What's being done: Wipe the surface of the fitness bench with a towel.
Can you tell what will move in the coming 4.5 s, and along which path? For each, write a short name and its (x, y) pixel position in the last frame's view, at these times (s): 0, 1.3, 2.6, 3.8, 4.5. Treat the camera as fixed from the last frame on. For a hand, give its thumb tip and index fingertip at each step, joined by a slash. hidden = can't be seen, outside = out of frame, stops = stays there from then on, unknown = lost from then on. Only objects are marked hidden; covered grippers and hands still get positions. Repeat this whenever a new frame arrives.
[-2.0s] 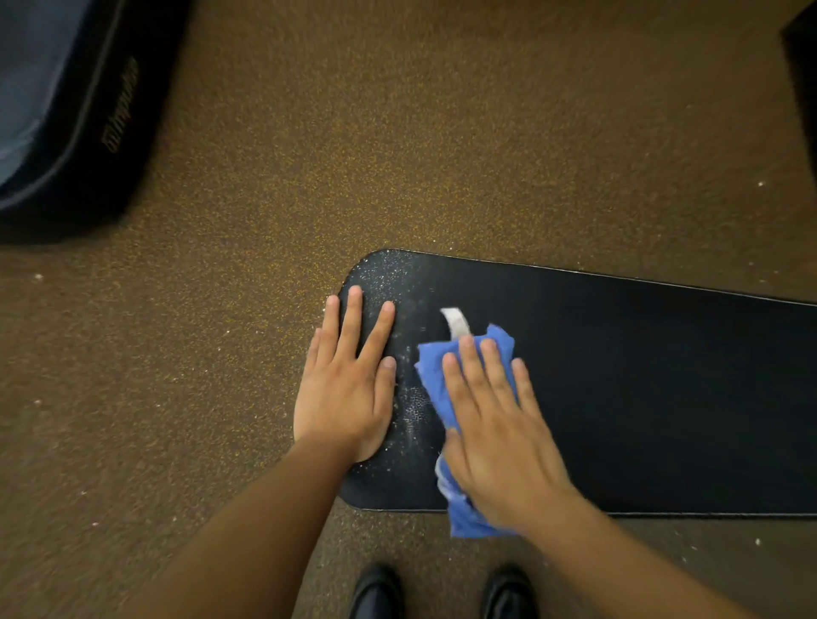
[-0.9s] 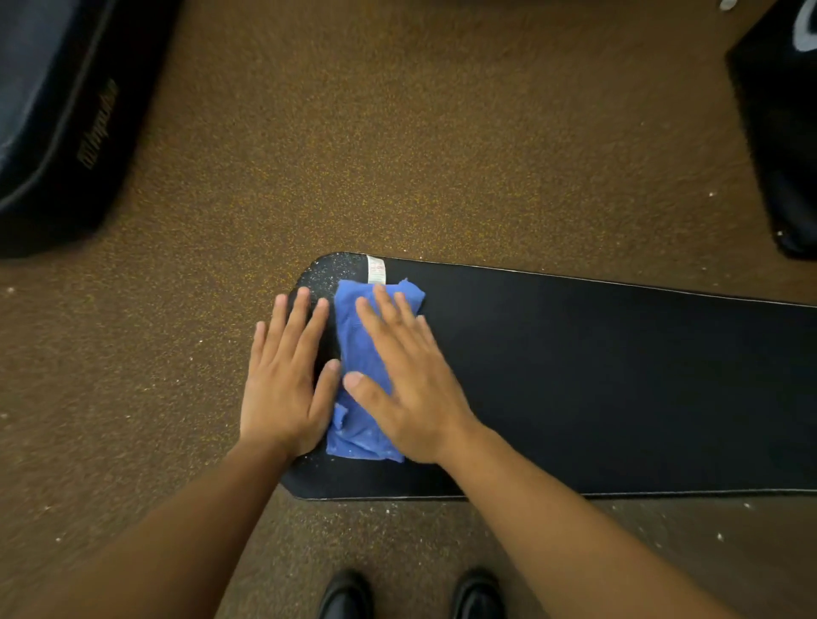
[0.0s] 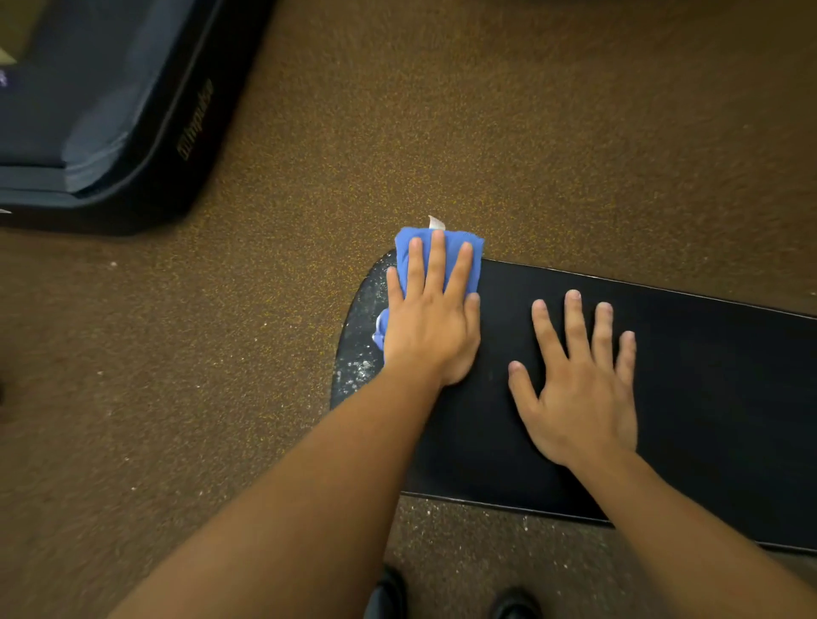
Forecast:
blue towel with white tag: (430, 306) (396, 333) (397, 361) (397, 403) (371, 373)
left hand: (470, 293)/(459, 246) (432, 331)/(421, 281) (444, 370)/(421, 317) (440, 417)/(424, 363) (405, 368)/(390, 316)
right hand: (517, 363)/(545, 304) (502, 361)/(517, 307) stops

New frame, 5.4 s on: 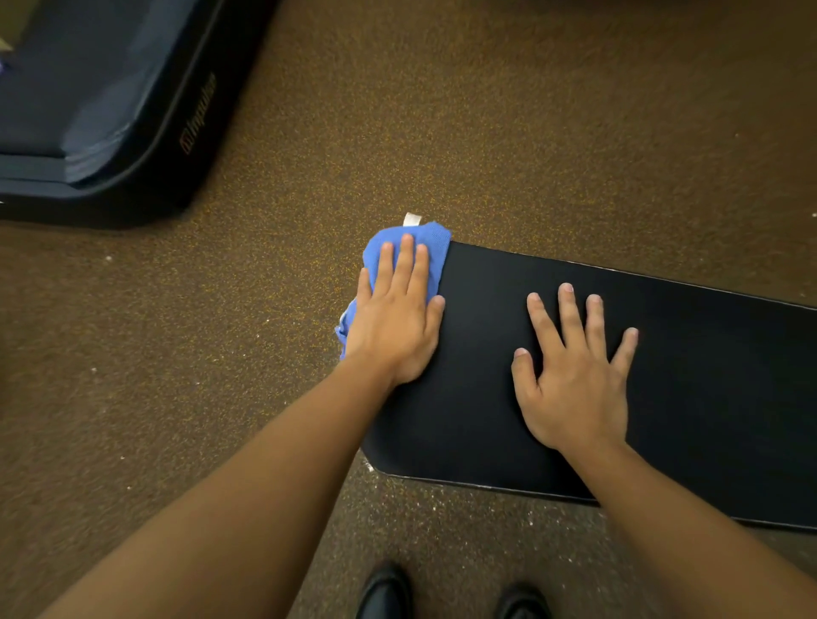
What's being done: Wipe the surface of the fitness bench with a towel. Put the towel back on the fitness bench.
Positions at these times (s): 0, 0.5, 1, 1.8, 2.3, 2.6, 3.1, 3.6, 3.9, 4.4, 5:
blue towel with white tag: (396, 300) (405, 312) (422, 370) (464, 318) (443, 384) (397, 293) (456, 328) (430, 331) (432, 329) (434, 342) (455, 355)
left hand: (434, 294)/(416, 246) (440, 304)/(417, 260) (472, 369)/(445, 316) (502, 315)/(487, 268) (490, 383)/(474, 335) (429, 286)/(415, 245) (501, 322)/(487, 276) (476, 326)/(458, 281) (460, 336)/(442, 294) (443, 312)/(490, 290) (466, 311)/(468, 300)
right hand: (524, 349)/(539, 298) (525, 351)/(540, 297) (524, 351)/(540, 297) (535, 347)/(539, 298) (534, 348)/(541, 298) (535, 347)/(541, 297) (535, 347)/(541, 297) (530, 348)/(538, 298) (523, 352)/(537, 305) (451, 351)/(484, 344) (481, 371)/(491, 357)

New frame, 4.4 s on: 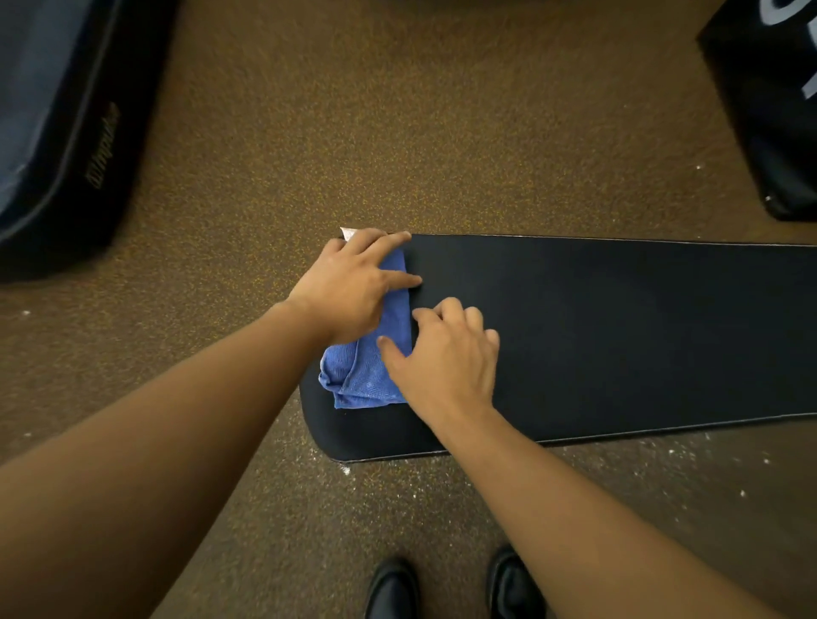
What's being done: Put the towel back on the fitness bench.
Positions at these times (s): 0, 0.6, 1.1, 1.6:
blue towel with white tag: (370, 329) (385, 335) (731, 350) outside
left hand: (374, 299)/(414, 272) (388, 292)/(390, 282) (685, 306)/(713, 327) outside
right hand: (383, 333)/(416, 322) (412, 345)/(417, 329) outside/(744, 371) outside

